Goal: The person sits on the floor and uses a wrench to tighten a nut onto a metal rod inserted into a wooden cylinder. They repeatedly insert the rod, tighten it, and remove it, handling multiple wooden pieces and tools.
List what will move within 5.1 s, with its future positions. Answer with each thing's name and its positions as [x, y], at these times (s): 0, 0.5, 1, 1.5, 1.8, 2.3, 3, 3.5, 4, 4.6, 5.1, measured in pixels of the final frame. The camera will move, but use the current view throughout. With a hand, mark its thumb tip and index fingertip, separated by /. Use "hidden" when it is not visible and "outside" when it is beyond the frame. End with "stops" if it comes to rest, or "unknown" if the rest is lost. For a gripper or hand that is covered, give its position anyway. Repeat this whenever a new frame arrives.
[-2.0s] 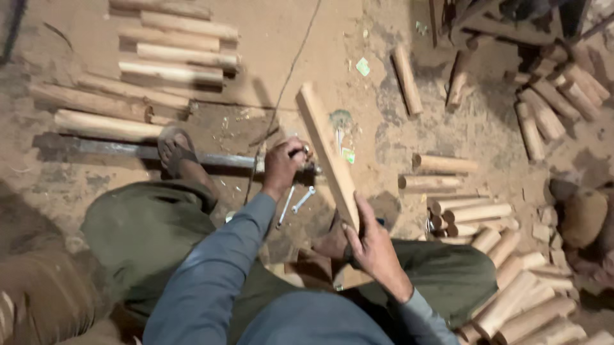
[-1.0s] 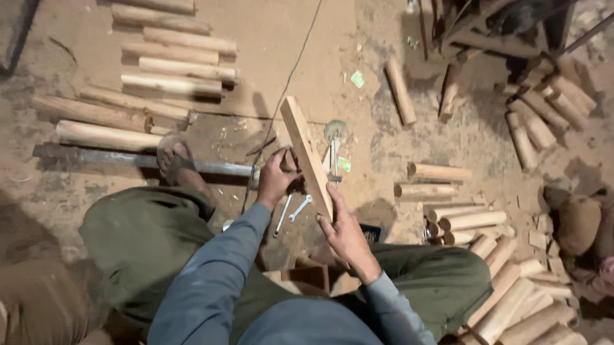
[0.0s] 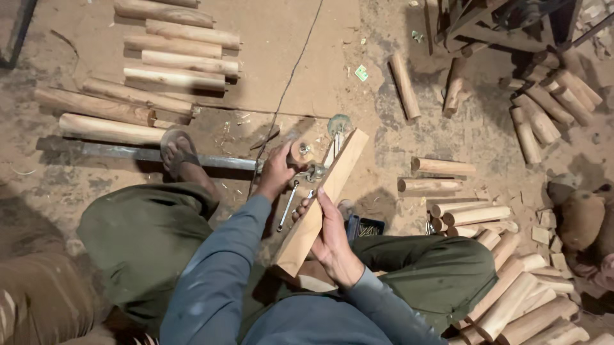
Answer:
long rectangular wooden block: [321, 201] [298, 197] [303, 198] [317, 212] [327, 170] [333, 169] [336, 176] [353, 207] [394, 191] [405, 178] [334, 187]
right hand: [323, 190]/[312, 201] [311, 190]/[299, 198] [311, 191]/[300, 197] [351, 222]/[343, 202] [351, 187]/[338, 163] [346, 184]/[346, 160] [314, 198]/[318, 193] [331, 223]/[340, 206] [352, 228]/[370, 212] [352, 208]/[354, 200] [314, 205]/[322, 191]

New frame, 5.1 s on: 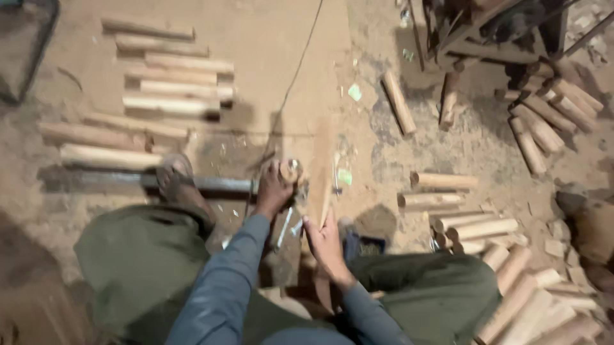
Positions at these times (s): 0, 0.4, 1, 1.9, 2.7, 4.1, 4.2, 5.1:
long rectangular wooden block: [321, 196] [302, 187] [360, 183] [352, 203] stops
short open-end wrench: [297, 226] [297, 226] [297, 226] [305, 205] [300, 220] [289, 183] [293, 182] hidden
long ring wrench: [284, 227] [284, 227] [284, 227] [284, 227] hidden [339, 196] [338, 194] hidden
left hand: [295, 173]/[281, 154] [294, 176]/[283, 156] [295, 180]/[284, 155] [257, 155]/[245, 129] [265, 197]/[252, 203] [291, 183]/[283, 172] [292, 183]/[283, 164] [300, 184]/[296, 171]
right hand: [307, 215]/[314, 201] [302, 211]/[313, 199] [338, 200]/[345, 194] [301, 217]/[308, 211] [291, 224]/[293, 231] [341, 212]/[340, 204] [340, 210]/[339, 202] [306, 257]/[279, 233]

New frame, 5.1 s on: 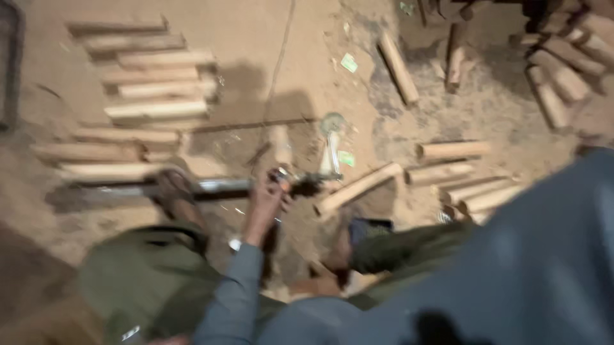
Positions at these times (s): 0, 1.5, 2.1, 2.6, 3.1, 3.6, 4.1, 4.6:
short open-end wrench: hidden [277, 200] [279, 208] [284, 189] [284, 194] [289, 193] [282, 180] [298, 229]
long ring wrench: hidden [302, 182] [297, 192] [308, 201] [305, 195] [286, 191] [290, 183] [296, 186]
left hand: [293, 183]/[288, 170] [288, 183]/[287, 170] [289, 178]/[287, 168] [289, 181]/[293, 199] [300, 184]/[307, 189] [306, 185]/[305, 193] [285, 185]/[290, 203] [320, 281]/[317, 275]
right hand: [282, 282]/[253, 258] [319, 185]/[316, 182] [312, 193]/[305, 189] [326, 207]/[314, 196] [325, 204]/[326, 203] [309, 213]/[312, 217] [304, 207]/[308, 213] [306, 203]/[309, 199]

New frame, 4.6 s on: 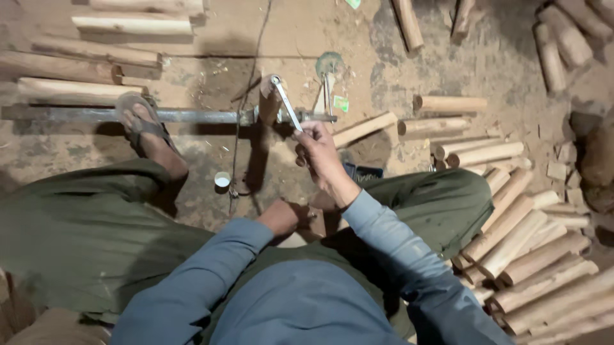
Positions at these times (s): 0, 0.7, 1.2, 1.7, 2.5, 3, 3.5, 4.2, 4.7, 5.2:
short open-end wrench: [279, 164] [289, 230] stops
long ring wrench: [289, 107] [282, 115] [285, 117] [287, 118] [295, 115] [278, 60] [277, 112] [322, 106] [312, 113] [302, 121]
threaded metal rod with nuts: [275, 80] [263, 86] [266, 85] [269, 85] [278, 83] [289, 93] [268, 80] [287, 89] [281, 86] [274, 83]
left hand: [305, 222]/[302, 216] [295, 117]/[261, 90] [296, 113]/[271, 94] [299, 109]/[276, 87] [291, 103]/[270, 82] [294, 106]/[266, 89] [297, 101]/[278, 86] [293, 105]/[266, 83] [294, 112]/[264, 91] [283, 100]/[254, 78]
right hand: [297, 133]/[301, 131] [291, 157]/[288, 156] [181, 25]/[174, 7] [283, 166]/[274, 153] [300, 166]/[293, 148] outside [265, 168]/[247, 151] [360, 116]/[356, 102] [181, 69]/[167, 54] [326, 153]/[333, 150]

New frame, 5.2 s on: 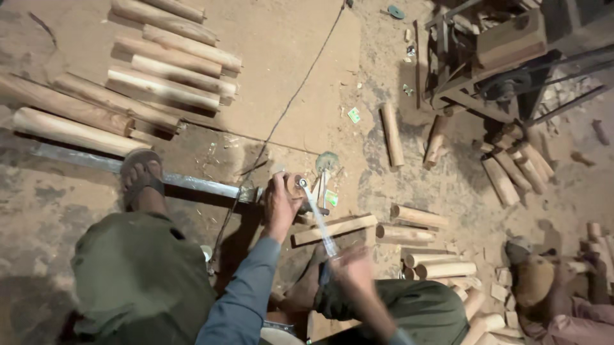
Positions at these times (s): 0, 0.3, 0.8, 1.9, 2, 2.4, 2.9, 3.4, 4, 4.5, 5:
long ring wrench: [318, 217] [313, 214] hidden hidden [296, 168] [327, 210] [329, 207] [330, 204] [290, 201] [301, 159] [317, 214]
right hand: [337, 251]/[343, 249] [317, 265]/[326, 247] [219, 174]/[204, 156] [226, 149]/[228, 137] [263, 116]/[263, 109] [353, 236]/[358, 217] [226, 145]/[218, 131] [366, 214]/[362, 201] [257, 248]/[238, 234] [287, 110]/[285, 103] [337, 247]/[338, 233]

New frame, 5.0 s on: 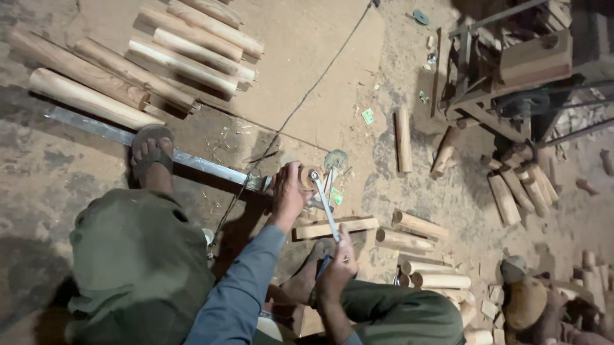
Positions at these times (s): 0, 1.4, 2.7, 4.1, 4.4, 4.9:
short open-end wrench: [282, 316] [282, 316] [282, 316] [272, 315] [269, 315] [290, 263]
long ring wrench: [327, 208] [339, 203] [363, 215] stops
threaded metal rod with nuts: [315, 175] [311, 187] [325, 187] stops
left hand: [315, 192]/[301, 165] [314, 197]/[299, 175] [279, 292]/[278, 259] [249, 307]/[250, 297] [247, 314]/[242, 302] [265, 272]/[261, 269]
right hand: [344, 244]/[346, 231] [370, 221]/[364, 213] [363, 234]/[361, 237] [362, 232]/[359, 233] [360, 234]/[356, 234] [358, 234]/[353, 232]

